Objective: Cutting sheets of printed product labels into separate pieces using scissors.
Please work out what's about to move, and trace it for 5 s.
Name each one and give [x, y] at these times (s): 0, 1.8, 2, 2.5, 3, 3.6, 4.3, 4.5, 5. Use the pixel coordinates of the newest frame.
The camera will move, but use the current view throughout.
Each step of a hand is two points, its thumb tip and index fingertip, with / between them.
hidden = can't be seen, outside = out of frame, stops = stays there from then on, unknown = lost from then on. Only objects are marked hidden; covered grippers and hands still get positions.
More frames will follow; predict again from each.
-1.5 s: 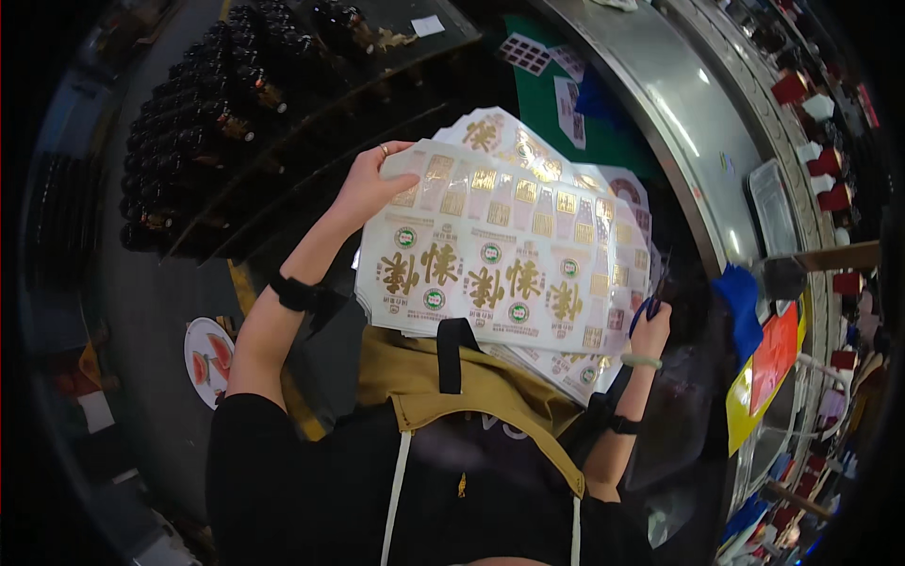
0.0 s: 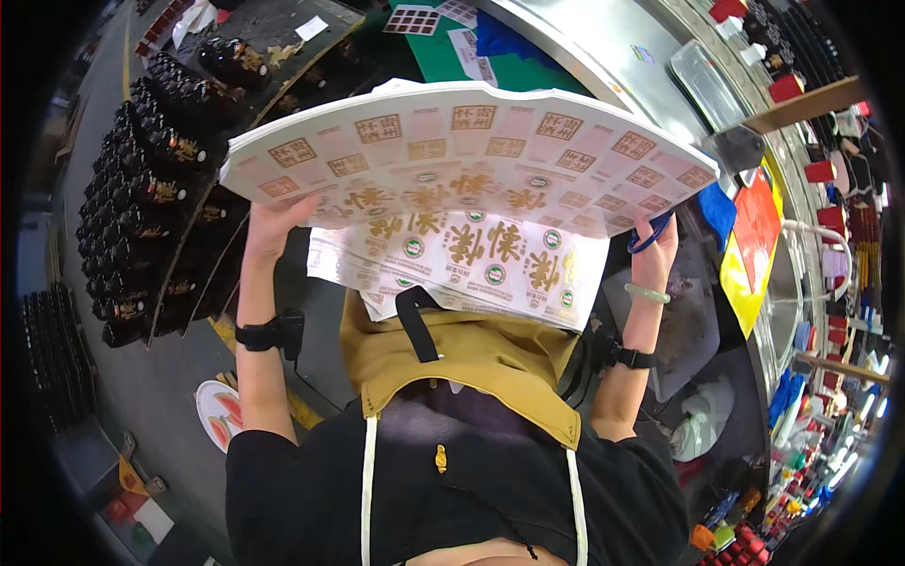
blue-handled scissors: [656, 226] [596, 175] [598, 181] [604, 180] [606, 181] [643, 187] [655, 197] [662, 197] [642, 198]
stack of gold-printed label sheets: [467, 163] [447, 209] [453, 211] [453, 207] [449, 202] [449, 195] [467, 136] [473, 135] [489, 152]
left hand: [311, 204]/[301, 167] [320, 187]/[307, 162] [336, 195]/[331, 163] [335, 207]/[347, 163] [324, 198]/[319, 186] [295, 200]/[289, 187] [306, 167]/[296, 137] [310, 167]/[302, 138] [312, 181]/[306, 168]
right hand: [637, 213]/[653, 193] [582, 186]/[601, 186] [586, 188]/[602, 189] [588, 186]/[603, 191] [592, 188]/[606, 193] [627, 185]/[632, 192] [648, 179]/[650, 168] [647, 180]/[653, 173] [634, 181]/[638, 172]

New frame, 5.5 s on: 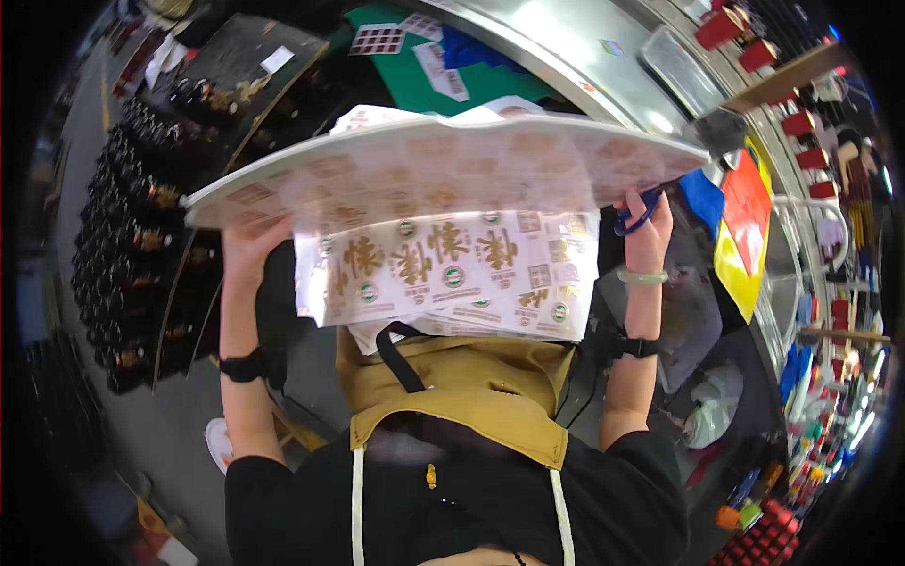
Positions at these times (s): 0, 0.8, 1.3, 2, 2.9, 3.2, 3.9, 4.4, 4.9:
blue-handled scissors: [643, 209] [626, 211] [622, 215] [630, 218] [608, 210] [609, 206] [643, 189] [643, 191] [624, 198]
stack of gold-printed label sheets: [445, 170] [418, 177] [426, 172] [440, 202] [460, 214] [463, 215] [411, 192] [420, 157] [429, 166]
left hand: [286, 225]/[272, 193] [307, 228]/[291, 183] [306, 226]/[294, 188] [314, 220]/[310, 205] [344, 243]/[355, 190] [336, 246]/[342, 200] [255, 242]/[250, 225] [274, 222]/[261, 188] [289, 224]/[273, 191]
right hand: [630, 193]/[632, 187] [615, 198]/[621, 183] [609, 201]/[616, 189] [612, 219]/[617, 217] [595, 212]/[603, 216] [595, 209]/[602, 211] [634, 181]/[630, 173] [630, 172]/[632, 162] [611, 187]/[616, 177]

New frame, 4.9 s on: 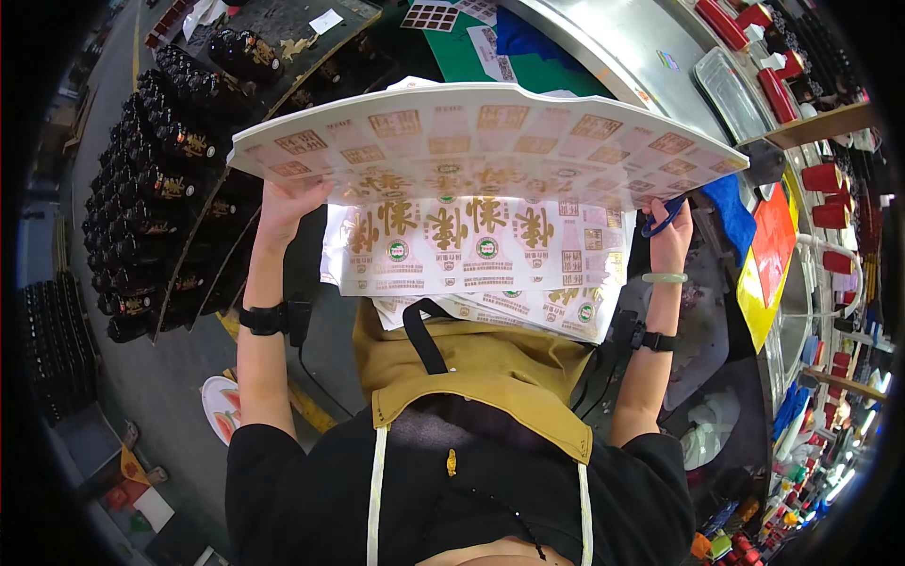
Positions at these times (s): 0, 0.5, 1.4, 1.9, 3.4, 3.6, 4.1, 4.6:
blue-handled scissors: [666, 214] [670, 206] [465, 271] [452, 232] [455, 241] [462, 244] [467, 256] [469, 259]
stack of gold-printed label sheets: [484, 149] [472, 156] [351, 107] [380, 112] [392, 139] [401, 141] [400, 149] [406, 164]
left hand: [328, 187]/[315, 150] [328, 180]/[326, 165] [224, 182]/[216, 165] [239, 193]/[229, 173] [253, 214]/[242, 192] [256, 214]/[247, 194] [261, 219]/[256, 199] [255, 229]/[246, 202]
right hand: [655, 200]/[661, 191] [650, 202]/[656, 193] [463, 294]/[461, 293] [435, 242]/[442, 266] [436, 254]/[444, 279] [445, 250]/[449, 278] [446, 263]/[456, 280] [453, 261]/[459, 282]

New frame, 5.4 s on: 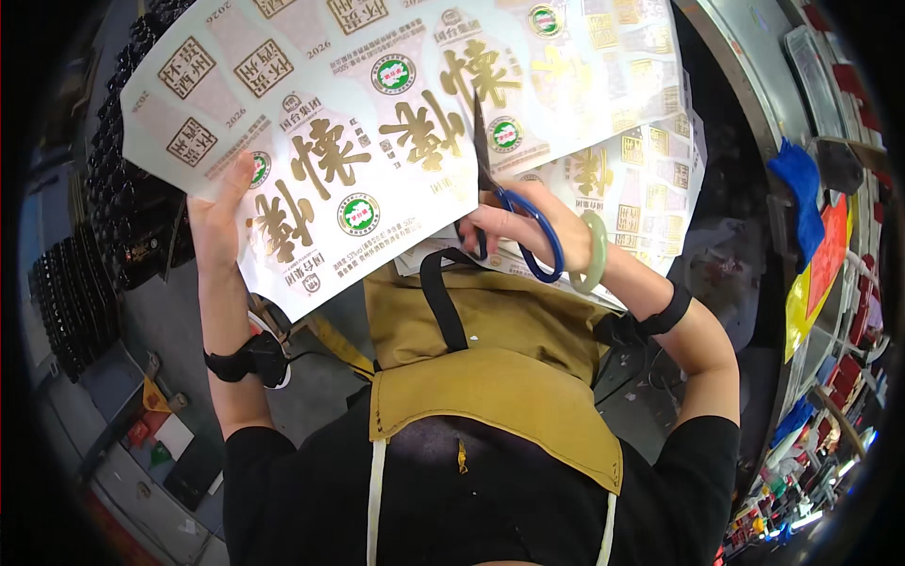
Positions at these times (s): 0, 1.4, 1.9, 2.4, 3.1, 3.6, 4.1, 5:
blue-handled scissors: [489, 187] [507, 222] [492, 220] [499, 218] [489, 214] [478, 194] [467, 198] [469, 202]
stack of gold-printed label sheets: [424, 99] [438, 125] [428, 136] [433, 130] [424, 140] [413, 138] [411, 138] [414, 145]
left hand: [244, 159]/[245, 132] [262, 185]/[257, 158] [250, 183]/[253, 153] [253, 177]/[251, 149] [248, 185]/[250, 154] [250, 183]/[251, 162] [255, 182]/[256, 158] [252, 189]/[258, 167]
right hand: [477, 212]/[473, 221] [489, 236]/[494, 268] [485, 256]/[483, 286] [502, 262]/[493, 275] [487, 245]/[487, 281] [488, 240]/[452, 281] [465, 195]/[468, 250] [479, 177]/[475, 253]

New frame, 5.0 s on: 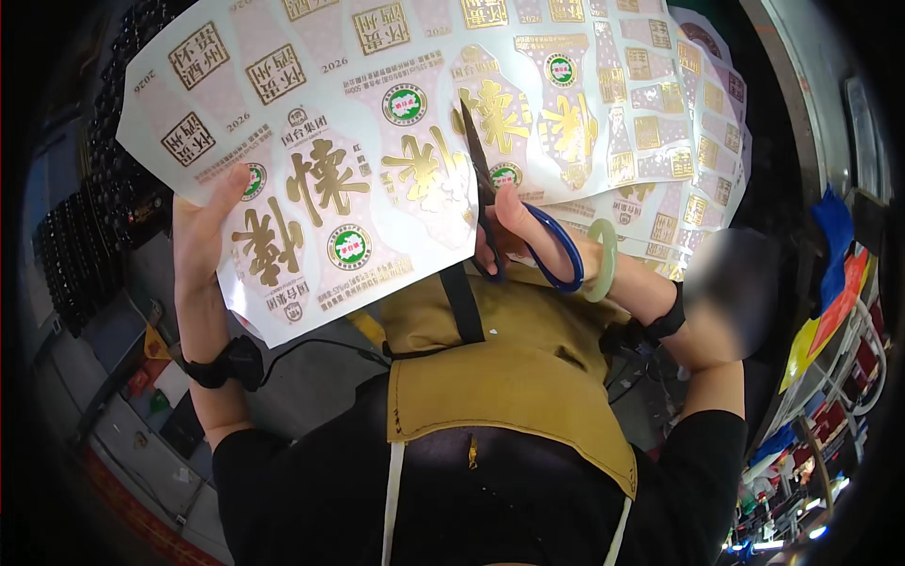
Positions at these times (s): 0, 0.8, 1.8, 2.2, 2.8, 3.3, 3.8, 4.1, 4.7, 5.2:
blue-handled scissors: [489, 198] [527, 243] [500, 236] [499, 230] [482, 225] [484, 213] [480, 198] [486, 200] [430, 109] [432, 142]
stack of gold-printed label sheets: [431, 120] [458, 131] [440, 139] [434, 138] [421, 134] [423, 128] [411, 121] [413, 117] [407, 122] [406, 128]
left hand: [241, 170]/[250, 141] [228, 167]/[244, 136] [230, 194]/[241, 163] [221, 195]/[234, 163] [216, 213]/[228, 178] [227, 218]/[232, 188] [221, 223]/[224, 189] [225, 226]/[231, 192] [231, 230]/[232, 199] [231, 241]/[227, 200]
right hand: [505, 172]/[490, 253] [514, 268]/[547, 296] [485, 272]/[497, 271] [482, 264]/[499, 281] [444, 248]/[459, 279] [435, 237]/[427, 242] [439, 227]/[421, 217] [419, 236]/[405, 202] [404, 217]/[380, 174] [400, 218]/[379, 179]

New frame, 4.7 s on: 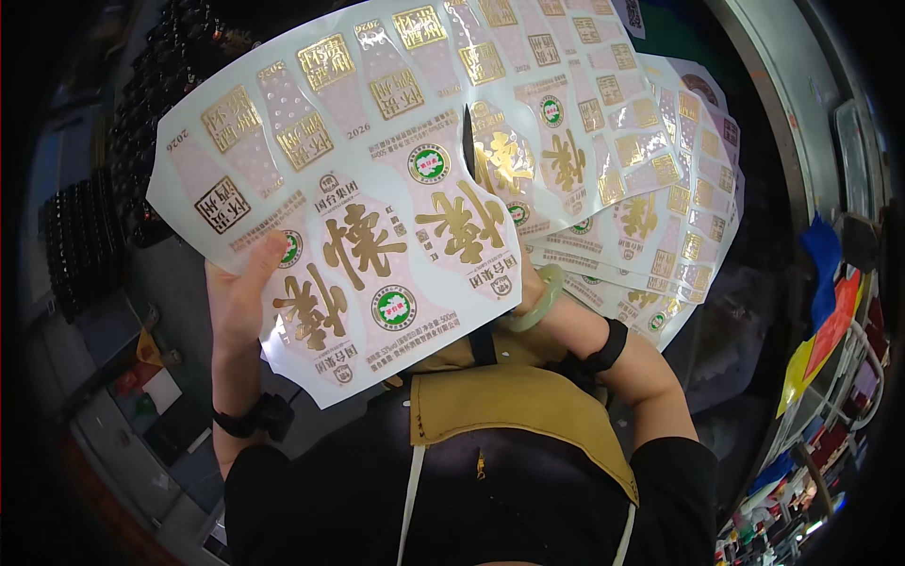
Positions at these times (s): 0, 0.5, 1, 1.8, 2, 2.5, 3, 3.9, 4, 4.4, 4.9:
blue-handled scissors: [471, 149] [475, 178] [472, 180] [476, 113] [471, 107] [487, 159] [471, 152] [489, 163] [491, 163] [493, 163] [526, 170]
stack of gold-printed label sheets: [450, 158] [447, 164] [438, 165] [454, 154] [452, 145] [450, 150] [441, 147] [457, 156] [459, 153] [460, 152] [478, 165]
left hand: [275, 236]/[278, 207] [272, 247]/[271, 208] [271, 255]/[268, 220] [282, 251]/[285, 222] [284, 236]/[286, 203] [292, 229]/[295, 199] [283, 228]/[292, 202] [289, 230]/[294, 201] [291, 227]/[295, 198] [288, 225]/[293, 197] [285, 204]/[292, 172]
right hand: [444, 243]/[419, 203] [443, 242]/[424, 206] [455, 244]/[424, 196] [457, 237]/[433, 201] [462, 228]/[434, 193] [471, 177]/[441, 194] [461, 161]/[427, 187] [462, 179]/[453, 191] [457, 194]/[451, 183] [470, 208]/[448, 189] [521, 196]/[506, 226]

